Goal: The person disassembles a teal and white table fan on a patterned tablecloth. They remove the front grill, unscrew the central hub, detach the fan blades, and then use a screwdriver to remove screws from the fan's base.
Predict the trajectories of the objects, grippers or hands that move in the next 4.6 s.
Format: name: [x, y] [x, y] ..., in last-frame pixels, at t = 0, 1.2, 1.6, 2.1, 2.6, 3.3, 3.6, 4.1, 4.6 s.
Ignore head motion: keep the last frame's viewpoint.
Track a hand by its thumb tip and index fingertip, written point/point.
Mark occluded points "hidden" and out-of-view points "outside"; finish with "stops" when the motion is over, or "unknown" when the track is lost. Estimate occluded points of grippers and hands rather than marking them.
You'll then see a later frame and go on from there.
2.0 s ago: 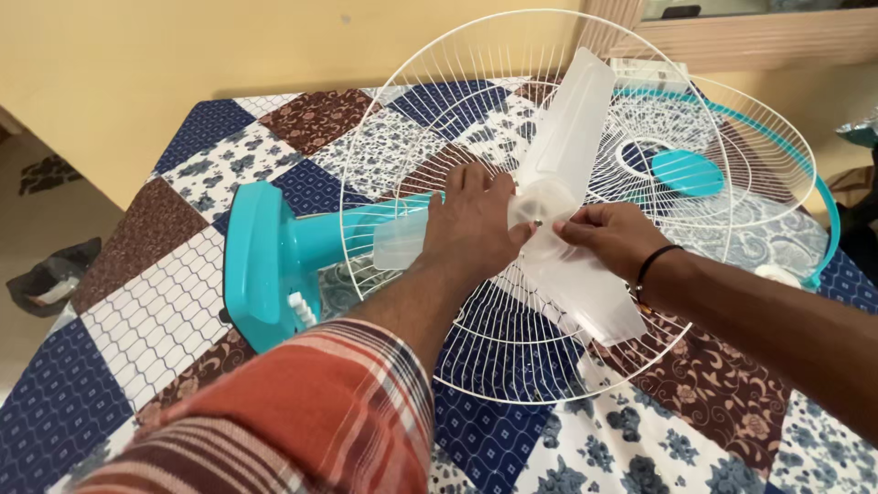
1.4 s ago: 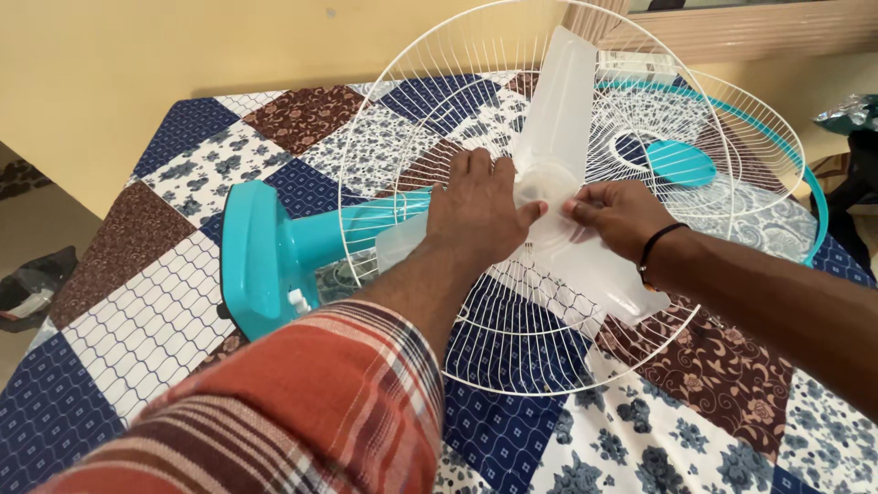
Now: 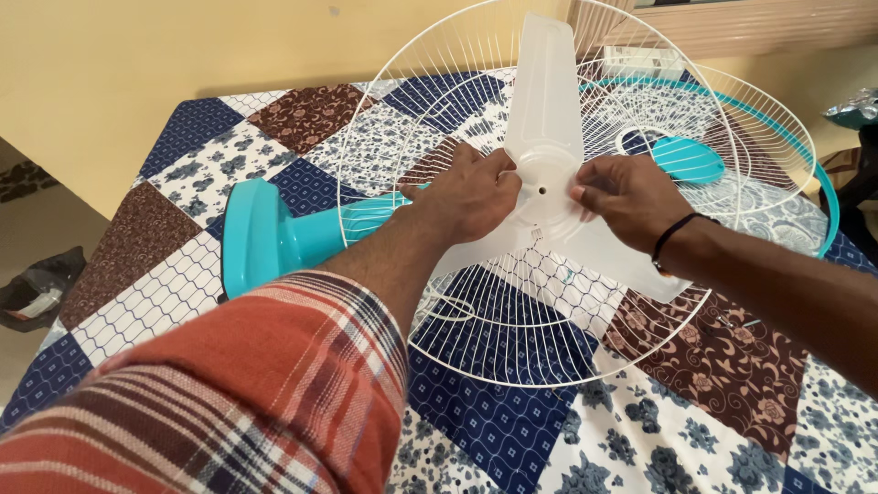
teal and white table fan with rear grill: [384, 215] [422, 205] [420, 198] [389, 210] [408, 196] [413, 189] [410, 187] [417, 186] [423, 187]
translucent three-blade fan propeller: [542, 191] [603, 135] [647, 104] [711, 123] [845, 126] [767, 130] [731, 141] [685, 143] [688, 149]
left hand: [510, 176]/[508, 168] [364, 59]/[442, 131] [461, 126]/[457, 136] [513, 191]/[473, 155] [501, 162]/[465, 152] [492, 159]/[452, 131] [483, 153]/[448, 125] [488, 157]/[455, 130] [492, 157]/[462, 131]
right hand: [571, 193]/[568, 198] [639, 145]/[633, 150] [676, 140]/[667, 139] [736, 183]/[729, 153] outside [795, 146]/[800, 130] [752, 136]/[765, 127] [718, 150]/[711, 137] [777, 129]/[750, 127]

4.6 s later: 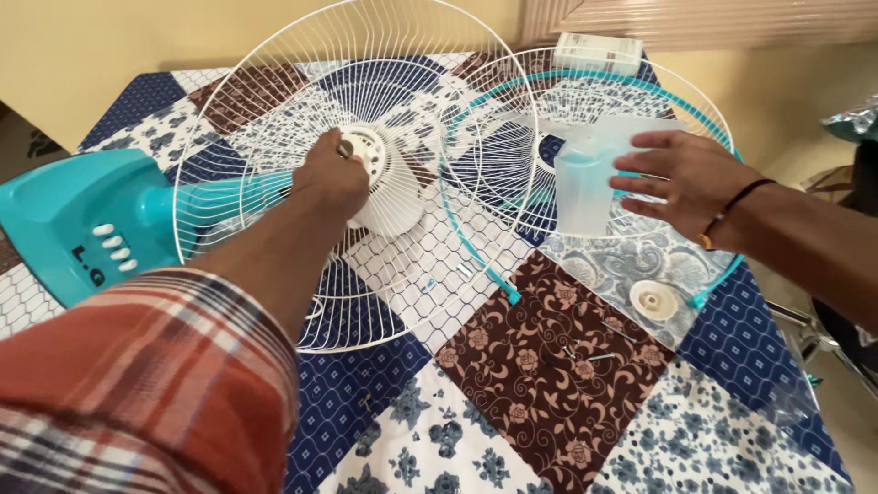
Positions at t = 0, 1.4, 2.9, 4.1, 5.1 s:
teal and white table fan with rear grill: [279, 188] [245, 201] [289, 188] [304, 187] [301, 254]
left hand: [354, 161]/[333, 131] [345, 174]/[329, 177] [236, 243]/[221, 195] [253, 203]/[263, 192] [274, 276]/[265, 266]
right hand: [645, 149]/[636, 142] [413, 197]/[431, 148] [565, 216]/[548, 218] [530, 190]/[524, 203] [539, 151]/[567, 181]

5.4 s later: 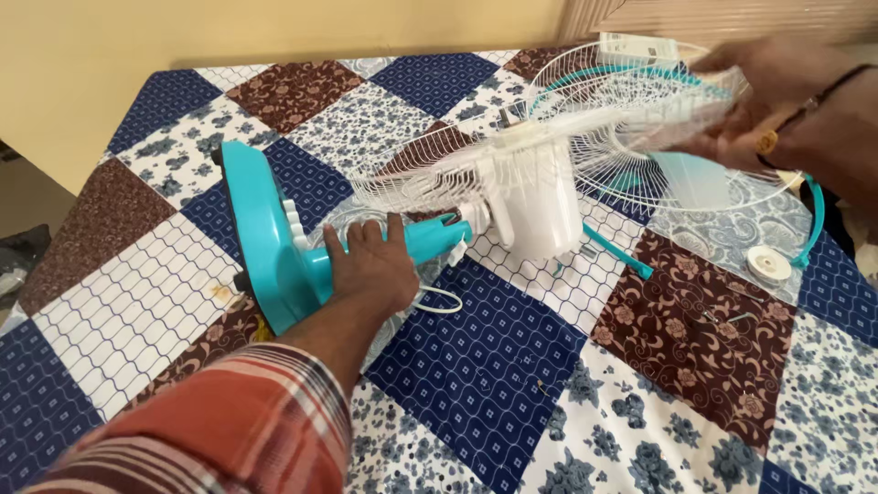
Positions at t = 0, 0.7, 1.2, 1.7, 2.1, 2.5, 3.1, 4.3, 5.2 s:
teal and white table fan with rear grill: [446, 235] [446, 230] [454, 240] [465, 252] [459, 254] [449, 258] [412, 260] [359, 267] [386, 282]
left hand: [406, 267]/[387, 210] [390, 291]/[390, 217] [399, 295]/[389, 236] [412, 315]/[401, 253] [399, 302]/[400, 259] [388, 299]/[388, 269] [351, 300]/[357, 262] [304, 299]/[314, 281] [320, 317]/[337, 299]
right hand: [699, 66]/[710, 125] [705, 20]/[706, 66] outside/[701, 62] outside/[695, 36] [708, 9]/[684, 76] [675, 41]/[679, 71] [658, 67]/[662, 104] [571, 118]/[594, 126] [645, 118]/[676, 127]

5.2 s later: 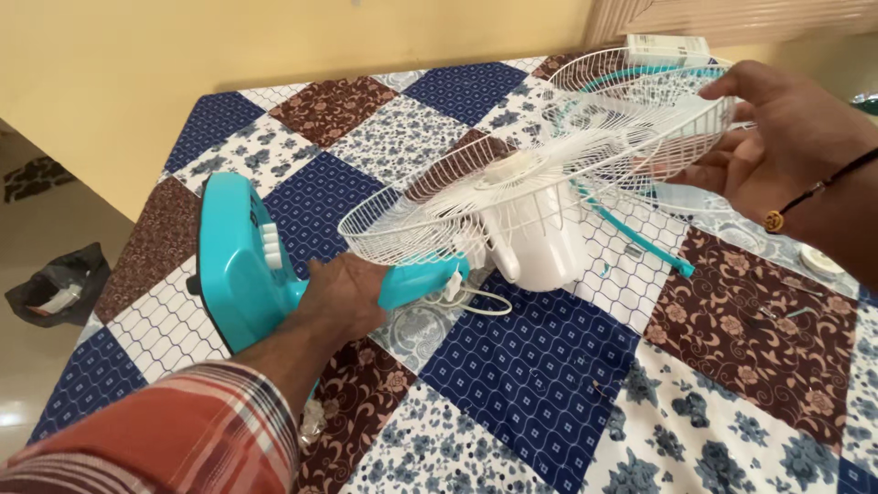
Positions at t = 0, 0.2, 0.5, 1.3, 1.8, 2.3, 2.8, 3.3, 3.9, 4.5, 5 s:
teal and white table fan with rear grill: [439, 273] [457, 260] [460, 258] [442, 260] [445, 257] [458, 260] [449, 263] [446, 245] [434, 249] [431, 251] [436, 264]
left hand: [372, 311]/[387, 294] [391, 291]/[407, 275] [396, 292]/[409, 277] [381, 303]/[397, 245] [389, 273]/[398, 225] [396, 302]/[412, 235] [390, 309]/[404, 248] [395, 293]/[402, 238] [384, 282]/[394, 238] [366, 286]/[368, 241] [373, 321]/[363, 262]
right hand: [707, 95]/[733, 106] [743, 84]/[758, 91] [738, 88]/[751, 95] [697, 56]/[723, 70] [766, 57]/[736, 117] [581, 204]/[580, 201] [483, 247]/[503, 229] [483, 249]/[478, 231] [475, 266]/[470, 240] [460, 274]/[468, 260] [505, 212]/[540, 200]

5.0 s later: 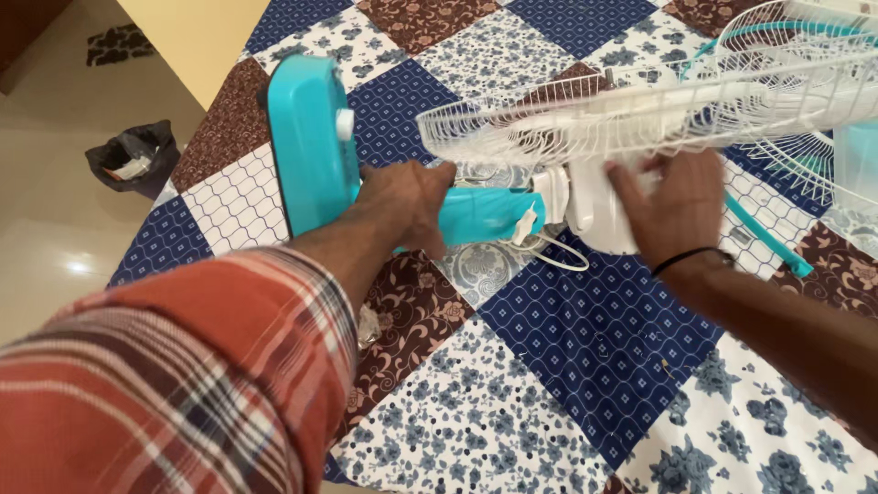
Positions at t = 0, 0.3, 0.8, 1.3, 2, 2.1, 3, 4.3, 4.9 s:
teal and white table fan with rear grill: [512, 214] [513, 216] [526, 170] [526, 154] [529, 128] [527, 124] [522, 114] [520, 115] [527, 126]
white wing knob: [524, 226] [524, 226] [524, 226] [524, 226] [524, 226] [524, 226] [540, 82] [543, 84] [542, 103]
left hand: [434, 260]/[434, 196] [432, 257]/[437, 194] [447, 228]/[449, 161] [484, 226]/[489, 115] [484, 188]/[497, 108] [486, 186]/[495, 110] [487, 176]/[495, 95] [482, 180]/[500, 102] [480, 186]/[503, 102]
right hand: [602, 172]/[647, 166] [605, 213]/[673, 163] [638, 107]/[685, 86] [653, 63]/[701, 67] [656, 22]/outside [647, 24]/outside [533, 101]/[547, 69] [542, 103]/[557, 87] [552, 116]/[537, 97]

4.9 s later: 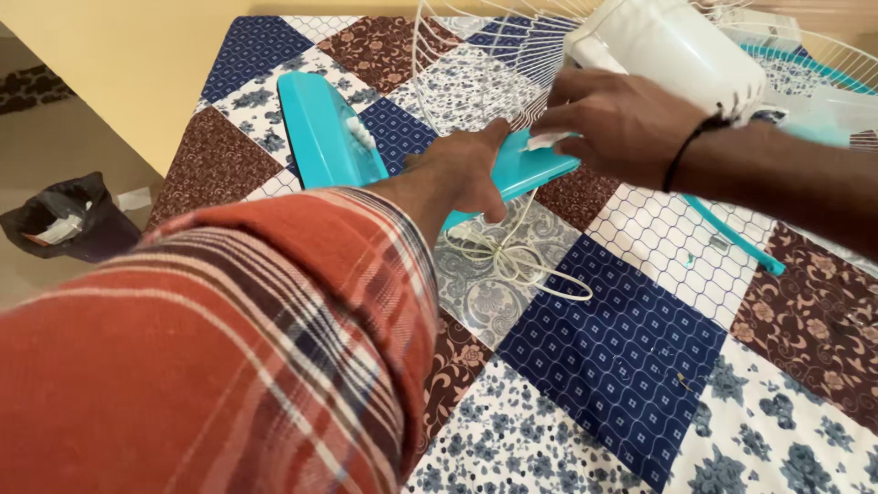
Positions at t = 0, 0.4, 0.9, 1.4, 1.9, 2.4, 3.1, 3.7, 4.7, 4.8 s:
teal and white table fan with rear grill: [528, 162] [534, 155] [518, 163] [521, 161] [516, 158] [518, 160] [509, 156] [517, 154] stops
white wing knob: [543, 140] [545, 134] [548, 128] [538, 134] [538, 131] [534, 135] [525, 124] stops
right hand: [554, 152]/[536, 134] [591, 118]/[595, 120] [519, 141]/[560, 180] [556, 151]/[554, 141] [546, 151]/[541, 120] [534, 93]/[560, 161] [533, 139]/[519, 110] [536, 131]/[530, 93] [560, 91]/[531, 73] [580, 83]/[574, 56]

